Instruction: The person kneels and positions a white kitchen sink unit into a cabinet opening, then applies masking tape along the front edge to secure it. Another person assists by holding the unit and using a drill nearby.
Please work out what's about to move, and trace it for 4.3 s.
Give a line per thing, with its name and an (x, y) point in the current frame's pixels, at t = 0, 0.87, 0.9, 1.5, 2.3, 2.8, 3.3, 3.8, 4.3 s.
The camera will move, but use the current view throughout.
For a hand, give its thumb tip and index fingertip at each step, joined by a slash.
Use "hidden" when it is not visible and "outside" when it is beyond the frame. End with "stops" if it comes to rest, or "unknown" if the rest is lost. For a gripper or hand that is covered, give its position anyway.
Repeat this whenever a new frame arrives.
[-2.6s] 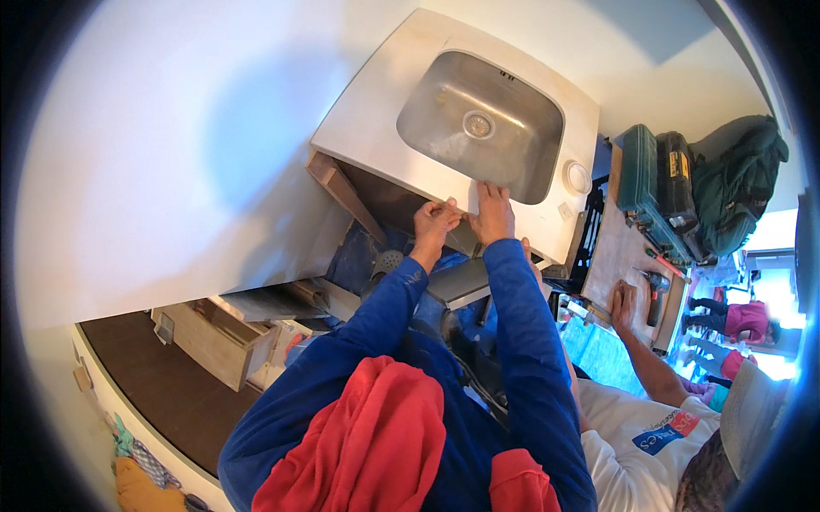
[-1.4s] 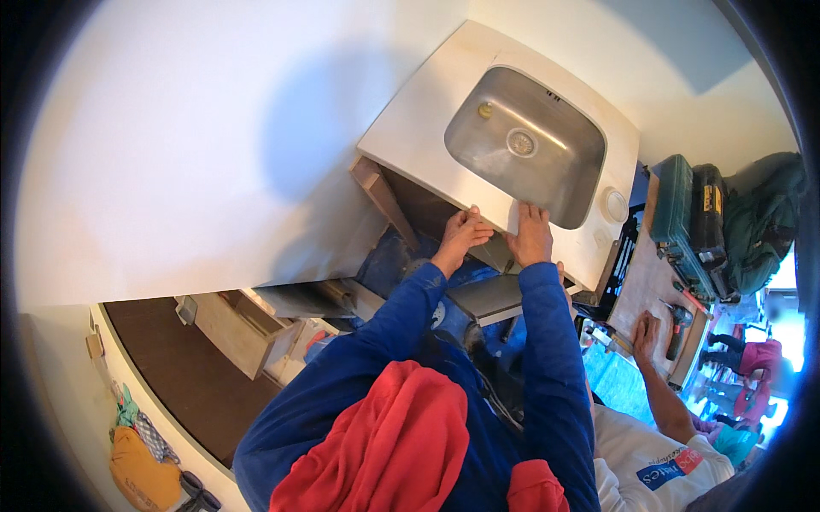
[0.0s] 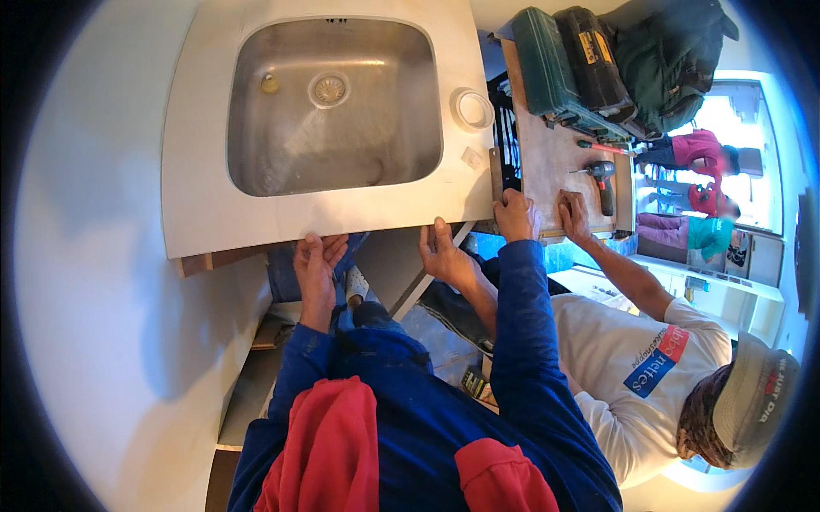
left hand: (310, 233)/(325, 231) (310, 236)/(324, 233) (310, 237)/(324, 232) (310, 229)/(324, 226) (308, 220)/(326, 220) (337, 214)/(323, 215) (343, 214)/(316, 215) stops
right hand: (496, 205)/(504, 206) (498, 206)/(503, 208) (498, 206)/(503, 208) (491, 193)/(509, 185) (389, 221)/(379, 172) (387, 219)/(378, 170) (373, 211)/(369, 175) (452, 132)/(455, 118) (475, 119)/(478, 114)

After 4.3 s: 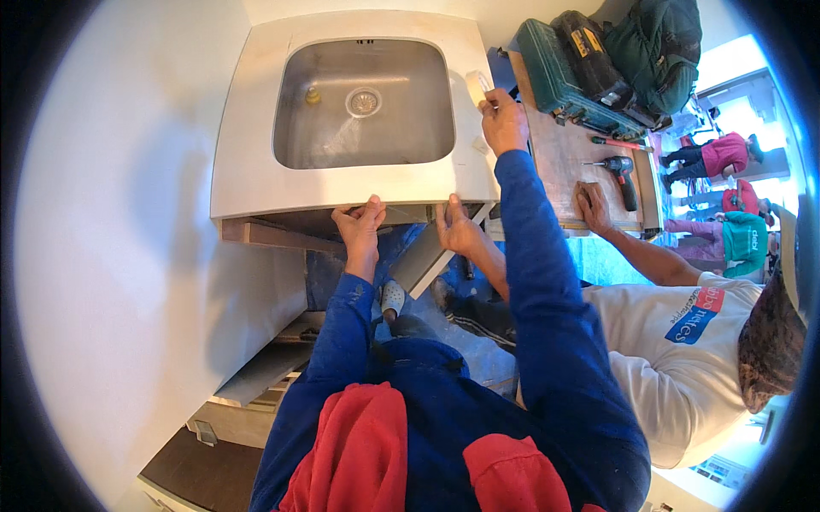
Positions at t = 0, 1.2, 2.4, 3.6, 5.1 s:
roll of masking tape: (479, 88) (409, 249) (358, 289) (432, 244) (410, 343)
left hand: (376, 197)/(352, 203) (413, 266)/(400, 238) (319, 278)/(316, 239) (422, 283)/(418, 253) (379, 327)/(370, 318)
right hand: (482, 108)/(485, 105) (441, 246)/(427, 229) (379, 321)/(365, 310) (477, 229)/(441, 196) (405, 351)/(405, 341)

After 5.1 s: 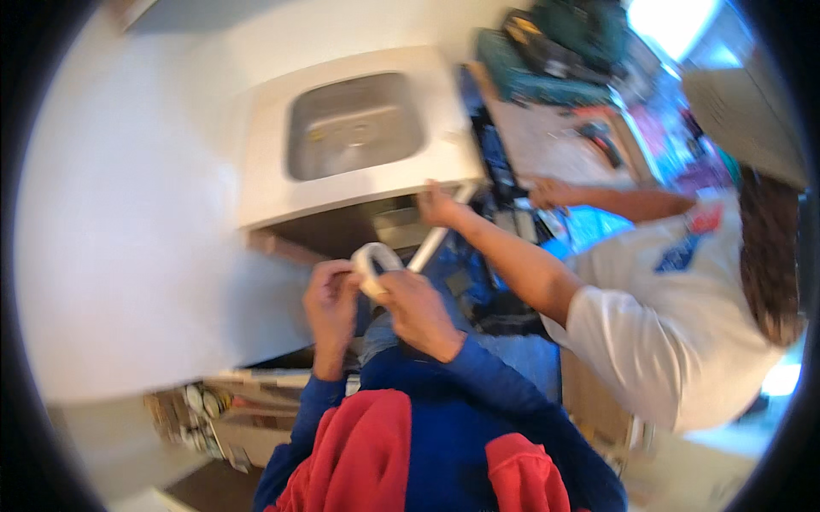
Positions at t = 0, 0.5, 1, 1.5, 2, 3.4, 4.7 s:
roll of masking tape: (377, 270) (370, 283) (389, 280) (375, 286) (363, 274) (380, 212) (387, 234)
left hand: (359, 273)/(352, 267) (356, 288)/(347, 283) (372, 282)/(363, 277) (356, 286)/(351, 286) (337, 242)/(333, 239) (375, 171)/(374, 169) (366, 206)/(364, 213)
right hand: (386, 297)/(384, 285) (382, 308)/(376, 297) (398, 308)/(394, 297) (383, 308)/(380, 299) (365, 275)/(372, 283) (378, 208)/(378, 215) (387, 228)/(385, 233)

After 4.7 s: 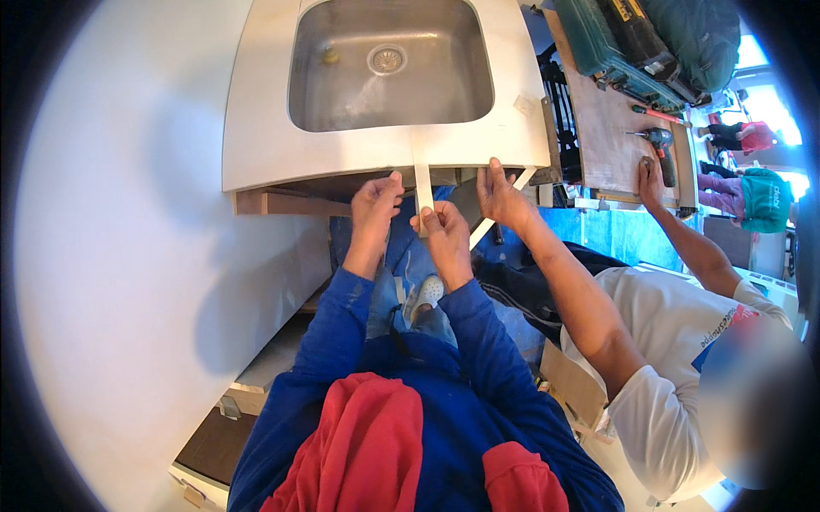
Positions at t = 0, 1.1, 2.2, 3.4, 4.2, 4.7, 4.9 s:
right hand: (426, 209)/(421, 211) (417, 200)/(415, 203) (414, 168)/(419, 165) (417, 171)/(416, 164) (418, 161)/(415, 161) (415, 173)/(412, 166) (414, 174)/(410, 167)

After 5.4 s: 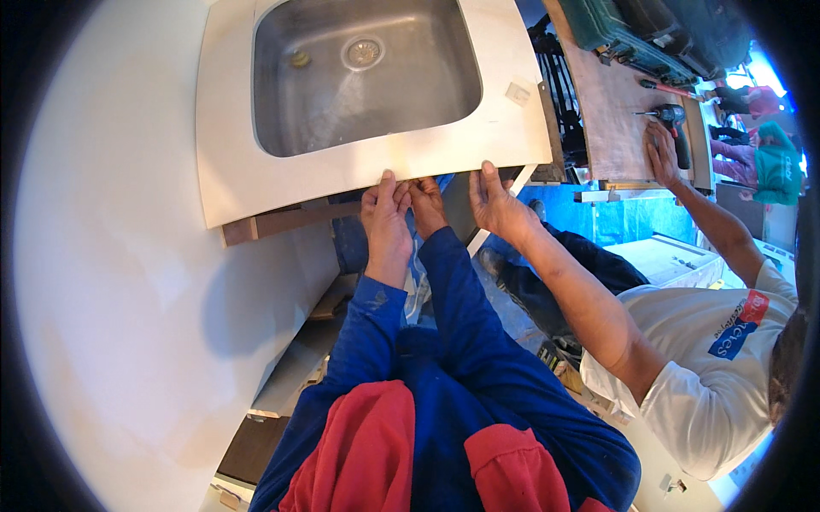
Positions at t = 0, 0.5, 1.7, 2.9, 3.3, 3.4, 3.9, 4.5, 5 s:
roll of masking tape: hidden hidden hidden (383, 274) (390, 270) (406, 281) (436, 269) (456, 288) (447, 278)
left hand: (384, 174)/(384, 185) (383, 175)/(383, 181) (403, 172)/(390, 178) (423, 200)/(406, 154) (415, 171)/(403, 129) (415, 167)/(404, 126) (423, 246)/(418, 234) (453, 273)/(443, 273) (433, 252)/(426, 254)
right hand: (405, 181)/(400, 169) (407, 176)/(398, 167) (396, 192)/(391, 189) (369, 252)/(370, 242) (386, 259)/(386, 253) (402, 266)/(401, 259) (432, 266)/(431, 247) (446, 286)/(454, 270) (437, 275)/(451, 262)

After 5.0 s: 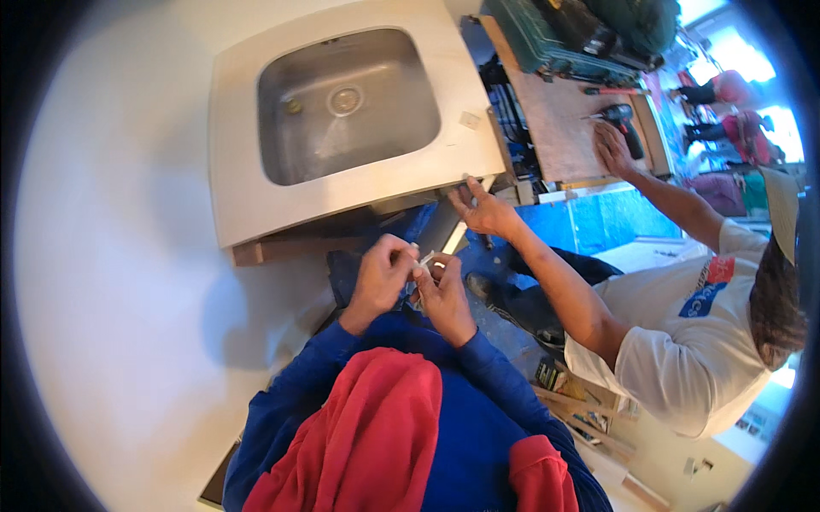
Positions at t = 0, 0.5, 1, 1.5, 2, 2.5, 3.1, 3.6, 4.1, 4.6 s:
roll of masking tape: (427, 271) (432, 265) (413, 272) (433, 286) (455, 274) (470, 285) (498, 270) (480, 283) (447, 288) (475, 304)
left hand: (413, 250)/(407, 254) (415, 215)/(412, 207) (417, 247)/(416, 247) (351, 231)/(347, 226) (422, 280)/(421, 251) (425, 296)/(428, 294) (347, 295)/(348, 293) (363, 331)/(368, 342) (392, 304)/(376, 290) (467, 293)/(460, 288)
right hand: (417, 268)/(429, 260) (427, 267)/(442, 237) (414, 292)/(423, 239) (429, 291)/(435, 287) (439, 297)/(446, 285) (458, 305)/(466, 296) (485, 291)/(497, 289) (481, 288)/(484, 287) (449, 293)/(447, 284) (476, 306)/(474, 299)

